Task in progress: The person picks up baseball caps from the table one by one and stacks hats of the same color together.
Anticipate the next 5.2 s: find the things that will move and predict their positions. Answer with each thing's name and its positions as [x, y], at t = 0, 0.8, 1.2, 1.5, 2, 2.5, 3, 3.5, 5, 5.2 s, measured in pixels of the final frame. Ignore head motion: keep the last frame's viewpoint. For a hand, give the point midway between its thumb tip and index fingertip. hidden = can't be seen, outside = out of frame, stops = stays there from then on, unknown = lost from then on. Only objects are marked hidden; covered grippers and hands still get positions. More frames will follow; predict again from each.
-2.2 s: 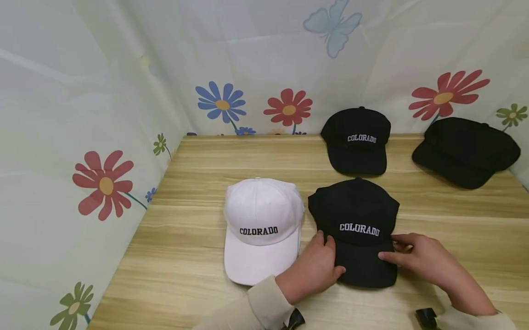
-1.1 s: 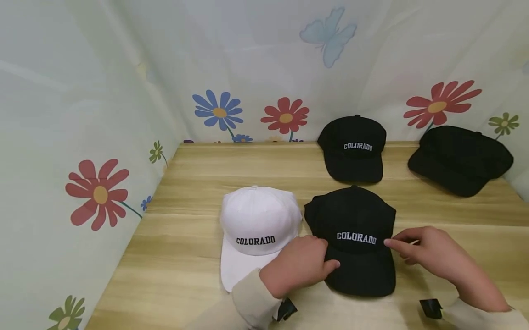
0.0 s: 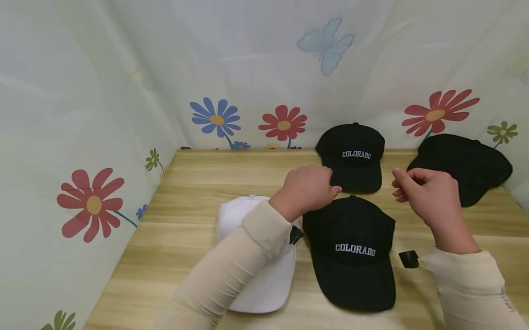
black COLORADO baseball cap: [353, 157] [353, 157] [353, 157] [353, 157] [353, 157] [353, 157] [355, 152] [357, 153] [370, 141] [370, 140]
left hand: [334, 187] [332, 168] [330, 163] [332, 162] [334, 164] [339, 169] [344, 173] [344, 168] [340, 150] [339, 148]
right hand: [395, 175] [389, 165] [383, 167] [383, 166] [382, 166] [379, 167] [376, 171] [380, 168] [393, 154] [393, 153]

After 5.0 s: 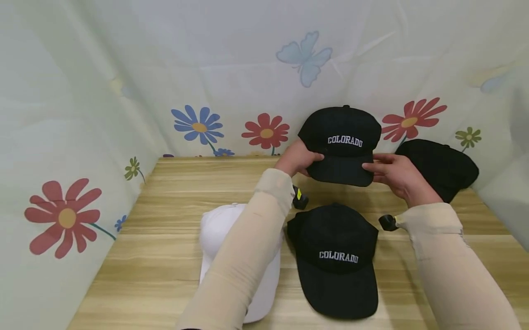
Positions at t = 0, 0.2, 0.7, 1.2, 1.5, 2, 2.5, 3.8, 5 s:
black COLORADO baseball cap: [341, 145] [341, 144] [336, 147] [338, 156] [340, 164] [336, 187] [341, 204] [338, 253] [339, 260]
left hand: [319, 155] [317, 153] [309, 155] [312, 166] [312, 175] [308, 196] [313, 213] [309, 254] [307, 263]
right hand: [368, 158] [369, 157] [367, 160] [370, 169] [373, 177] [373, 195] [378, 212] [371, 260] [372, 265]

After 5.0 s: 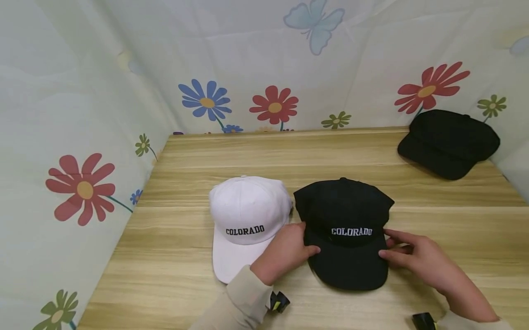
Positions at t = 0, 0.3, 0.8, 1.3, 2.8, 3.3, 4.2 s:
left hand: [315, 237] [319, 243] [359, 213] [382, 192] [416, 141] [416, 140] [406, 145]
right hand: [381, 239] [388, 232] [411, 208] [421, 195] [459, 167] [465, 165] [457, 168]

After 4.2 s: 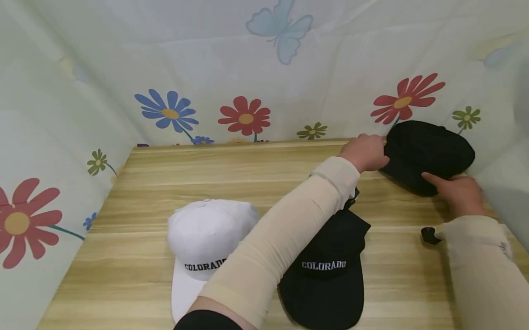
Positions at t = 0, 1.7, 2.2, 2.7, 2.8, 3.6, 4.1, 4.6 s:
plain black baseball cap: [427, 157] [390, 164] [397, 148] [392, 142] [386, 144] [329, 203] [318, 239] [318, 264]
left hand: [381, 161] [360, 170] [361, 156] [347, 147] [340, 150] [292, 204] [285, 243] [286, 258]

